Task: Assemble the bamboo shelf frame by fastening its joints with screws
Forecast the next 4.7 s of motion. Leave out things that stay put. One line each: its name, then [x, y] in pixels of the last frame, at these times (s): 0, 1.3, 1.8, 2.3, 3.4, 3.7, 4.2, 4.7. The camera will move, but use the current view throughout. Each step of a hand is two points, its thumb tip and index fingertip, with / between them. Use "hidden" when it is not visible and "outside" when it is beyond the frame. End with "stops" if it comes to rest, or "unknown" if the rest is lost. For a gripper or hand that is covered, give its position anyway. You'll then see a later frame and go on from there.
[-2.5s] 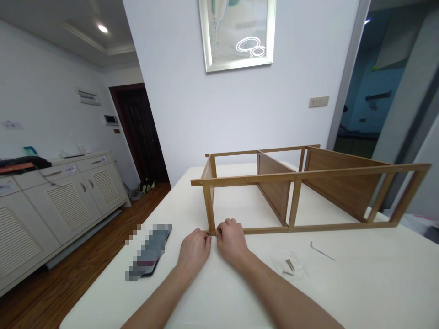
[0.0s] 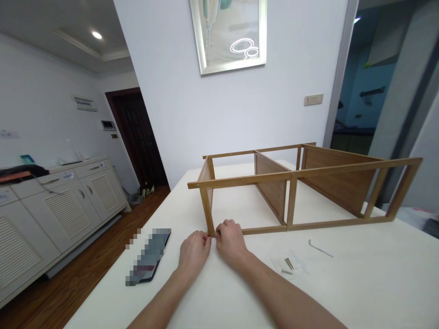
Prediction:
left hand: [206, 237]/[206, 242] [206, 237]/[206, 242] [207, 238]/[206, 242] [206, 238]/[206, 242] [204, 233]/[210, 236] [209, 234]/[215, 239] stops
right hand: [220, 233]/[217, 234] [220, 233]/[217, 235] [220, 233]/[217, 234] [220, 233]/[217, 234] [215, 239]/[215, 240] [215, 240]/[217, 241] stops

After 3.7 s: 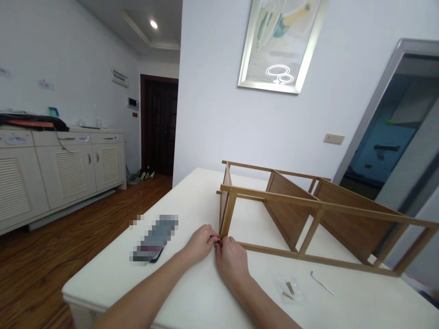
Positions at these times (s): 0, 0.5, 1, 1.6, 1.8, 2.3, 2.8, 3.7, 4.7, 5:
left hand: [216, 236]/[220, 242] [217, 236]/[221, 244] [217, 236]/[220, 244] [217, 236]/[220, 243] [217, 236]/[219, 243] [218, 236]/[219, 244] [219, 236]/[219, 244] [219, 236]/[220, 243] [197, 224]/[198, 225] [190, 221]/[190, 216]
right hand: [220, 243]/[221, 245] [223, 243]/[223, 248] [223, 244]/[223, 246] [223, 245]/[221, 246] [225, 246]/[221, 244] [224, 248]/[220, 244] [223, 248]/[220, 245] [225, 247]/[220, 243] [285, 283]/[282, 294] [355, 296]/[349, 301]

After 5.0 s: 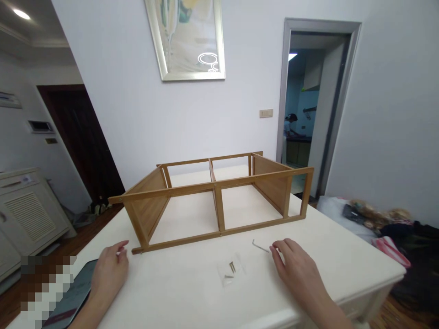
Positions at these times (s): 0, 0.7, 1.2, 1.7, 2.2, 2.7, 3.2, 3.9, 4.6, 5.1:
small metal screw: hidden hidden hidden hidden [259, 244] [300, 222] [297, 222] [291, 223] stops
left hand: [124, 248]/[128, 242] [223, 244]/[233, 241] [217, 235]/[219, 233] [229, 249]/[236, 248] [232, 254]/[239, 259] [233, 266]/[237, 266] [231, 257]/[232, 266] [260, 237]/[262, 237] [285, 224]/[288, 221] [282, 225]/[288, 221]
right hand: [273, 246]/[273, 251] [242, 263]/[236, 262] [232, 268]/[230, 270] [237, 262]/[232, 261] [263, 243]/[258, 244] [300, 223]/[297, 223] [299, 227]/[295, 221] [297, 230]/[292, 223] stops

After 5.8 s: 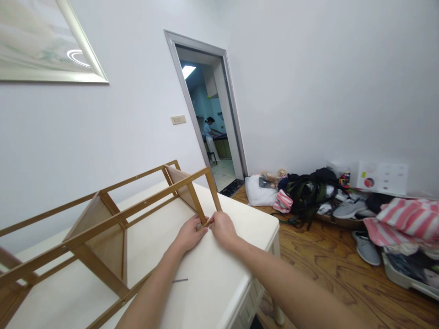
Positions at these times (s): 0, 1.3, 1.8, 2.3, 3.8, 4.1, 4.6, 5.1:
left hand: [205, 228]/[210, 221] [205, 228]/[211, 220] [203, 229]/[208, 221] [203, 228]/[203, 227] stops

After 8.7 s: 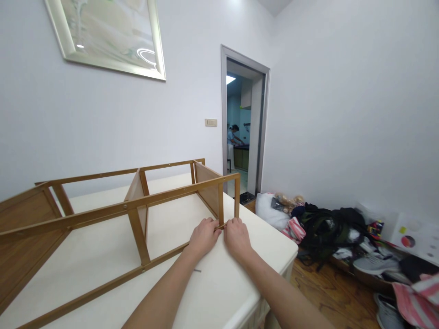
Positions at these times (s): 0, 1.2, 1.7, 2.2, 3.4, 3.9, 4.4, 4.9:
small clear plastic bag of screws: hidden [146, 318] [137, 327] [152, 295] hidden hidden hidden hidden
left hand: [219, 229]/[219, 231] [172, 249]/[172, 257] [135, 319]/[126, 314] [129, 294]/[131, 297] [220, 183]/[220, 174] stops
right hand: [228, 226]/[227, 228] [201, 239]/[200, 242] [154, 301]/[153, 305] [185, 266]/[176, 269] [229, 245]/[223, 245] [228, 246]/[222, 246] stops

